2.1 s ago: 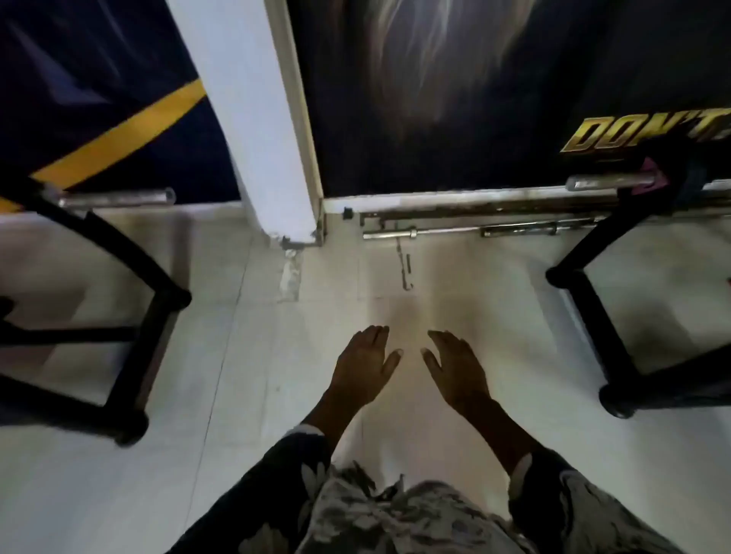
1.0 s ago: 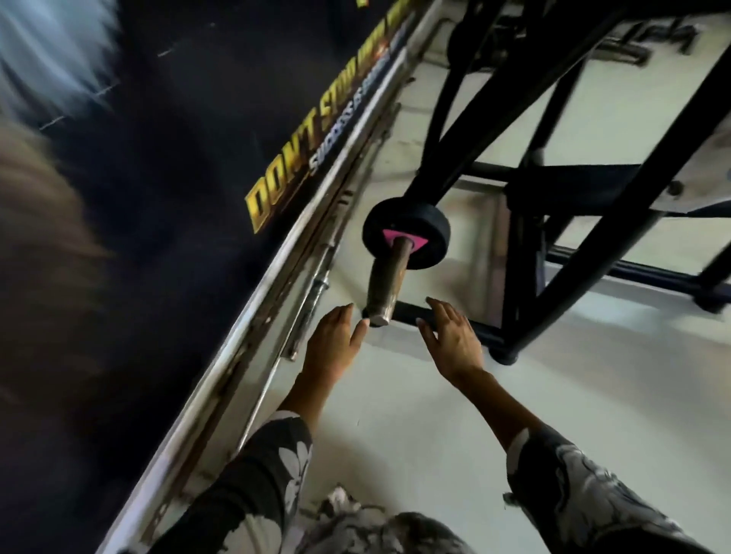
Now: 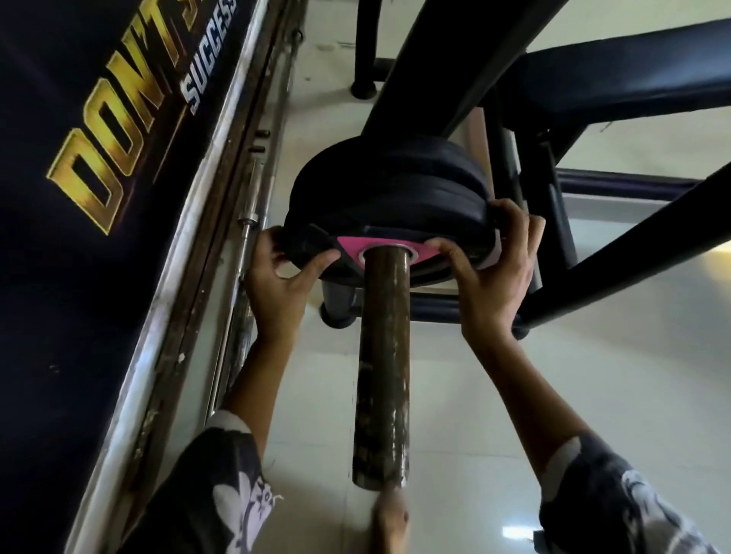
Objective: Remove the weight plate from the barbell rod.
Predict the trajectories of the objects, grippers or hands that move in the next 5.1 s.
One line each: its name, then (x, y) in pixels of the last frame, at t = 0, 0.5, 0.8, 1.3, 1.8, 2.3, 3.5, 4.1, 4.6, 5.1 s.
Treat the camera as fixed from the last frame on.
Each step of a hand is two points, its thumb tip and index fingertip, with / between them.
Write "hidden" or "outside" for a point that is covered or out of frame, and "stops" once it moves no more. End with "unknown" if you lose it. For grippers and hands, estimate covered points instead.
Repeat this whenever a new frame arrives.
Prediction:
black weight plate with pink triangle: (388, 238) (387, 309) (385, 412) (382, 507) hidden hidden hidden hidden hidden hidden
left hand: (336, 250)/(299, 217) (319, 297)/(306, 272) (291, 420)/(293, 389) (283, 536)/(294, 464) unknown
right hand: (431, 232)/(487, 201) (457, 280)/(477, 294) (466, 402)/(484, 406) (469, 511)/(492, 505) unknown

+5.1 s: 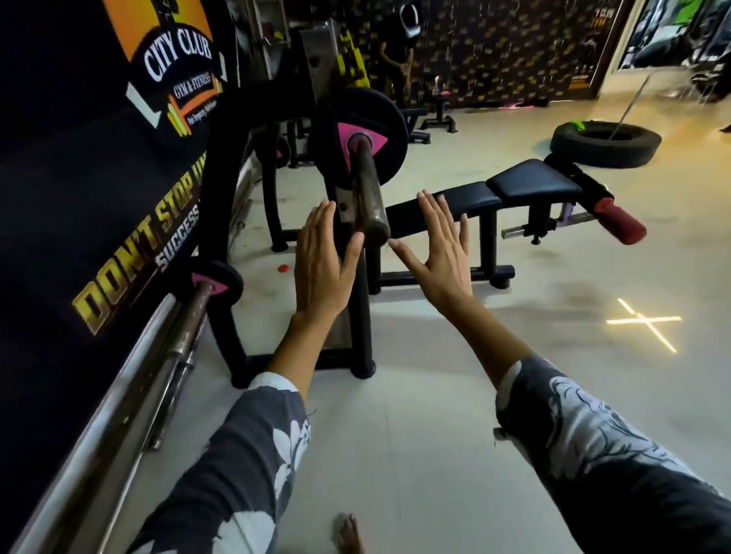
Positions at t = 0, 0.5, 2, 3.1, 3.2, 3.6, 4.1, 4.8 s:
black weight plate with pink triangle: (207, 283) (207, 283) (197, 286) (133, 348) (137, 333) (280, 281) (373, 229) (363, 169)
left hand: (359, 230)/(331, 204) (229, 313)/(214, 290) (177, 275)/(167, 271) (77, 329)/(77, 322) (89, 311)/(72, 300) (233, 248)/(226, 240) (332, 193)/(320, 183) (338, 144)/(309, 142)
right hand: (393, 239)/(421, 193) (274, 318)/(296, 278) (216, 275)/(223, 279) (167, 326)/(192, 339) (174, 309)/(202, 324) (329, 252)/(346, 276) (419, 198)/(429, 228) (394, 137)/(411, 129)

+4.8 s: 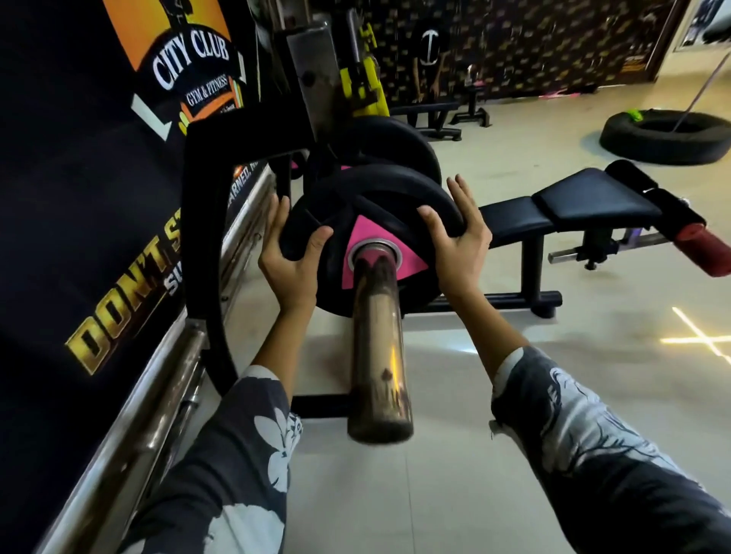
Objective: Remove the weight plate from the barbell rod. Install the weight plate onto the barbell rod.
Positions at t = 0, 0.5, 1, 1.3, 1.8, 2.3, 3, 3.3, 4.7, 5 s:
black weight plate with pink triangle: (373, 246) (374, 195) (374, 196) (370, 201) (370, 201) (370, 201) hidden hidden hidden hidden
left hand: (331, 219)/(293, 205) (338, 179)/(316, 169) (338, 173)/(312, 166) (332, 216)/(295, 188) (346, 521)/(296, 427) outside/(449, 548) outside outside outside outside
right hand: (421, 204)/(448, 181) (413, 155)/(423, 156) (412, 156)/(429, 154) (413, 215)/(454, 181) (422, 553)/(469, 429) outside outside outside outside outside

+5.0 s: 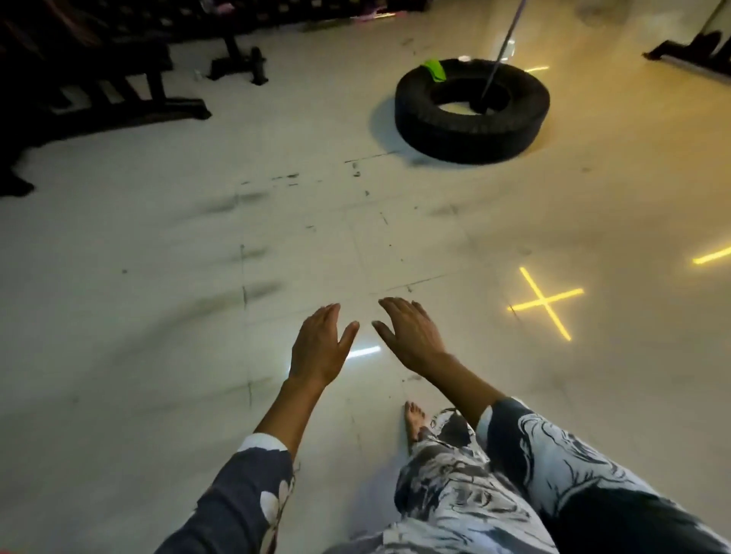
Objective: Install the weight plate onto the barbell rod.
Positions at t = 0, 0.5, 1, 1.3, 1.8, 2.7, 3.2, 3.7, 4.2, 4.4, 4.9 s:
left hand: (357, 323)/(337, 302) (220, 194)/(204, 198) (91, 135)/(80, 145) (8, 105)/outside outside outside outside outside outside outside outside
right hand: (375, 319)/(382, 296) (230, 181)/(231, 176) (100, 121)/(103, 123) (20, 95)/(23, 99) outside outside outside outside outside outside outside

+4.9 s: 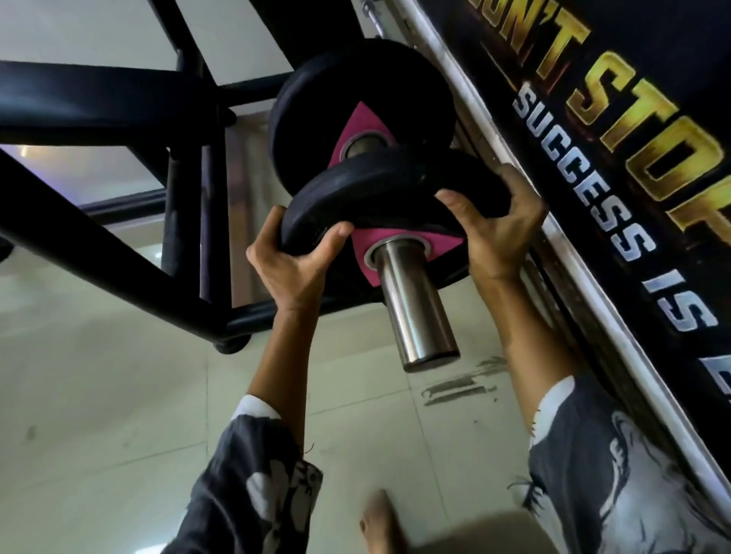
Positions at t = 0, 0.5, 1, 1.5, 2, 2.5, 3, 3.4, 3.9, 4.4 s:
black weight plate with pink triangle: (396, 234) outside hidden hidden hidden hidden hidden hidden hidden hidden
left hand: (339, 212)/(317, 232) outside/(316, 522) unknown
right hand: (436, 179)/(460, 171) outside/(624, 523) unknown

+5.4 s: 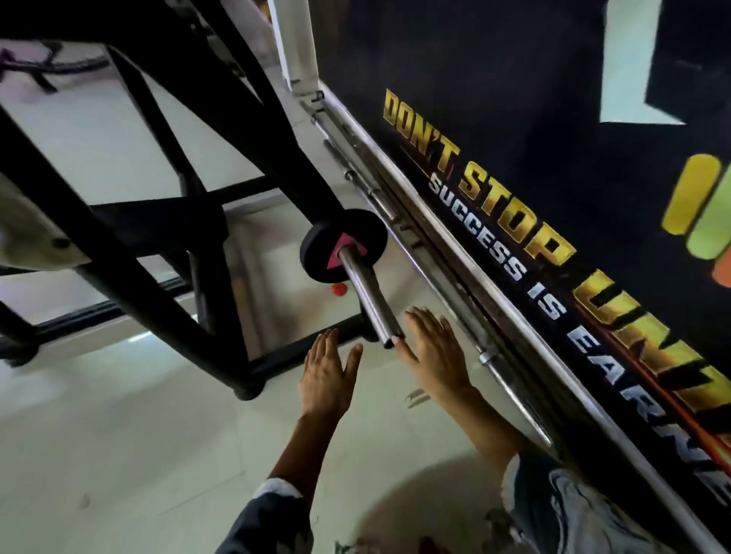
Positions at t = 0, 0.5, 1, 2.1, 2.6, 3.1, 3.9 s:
black weight plate with pink triangle: (344, 247) (345, 245) (348, 248) outside hidden hidden outside
left hand: (358, 346)/(333, 329) (331, 254)/(311, 250) (332, 242)/(320, 237) outside unknown
right hand: (394, 335)/(407, 311) (363, 243)/(383, 222) (365, 227)/(372, 224) outside/(416, 534) unknown

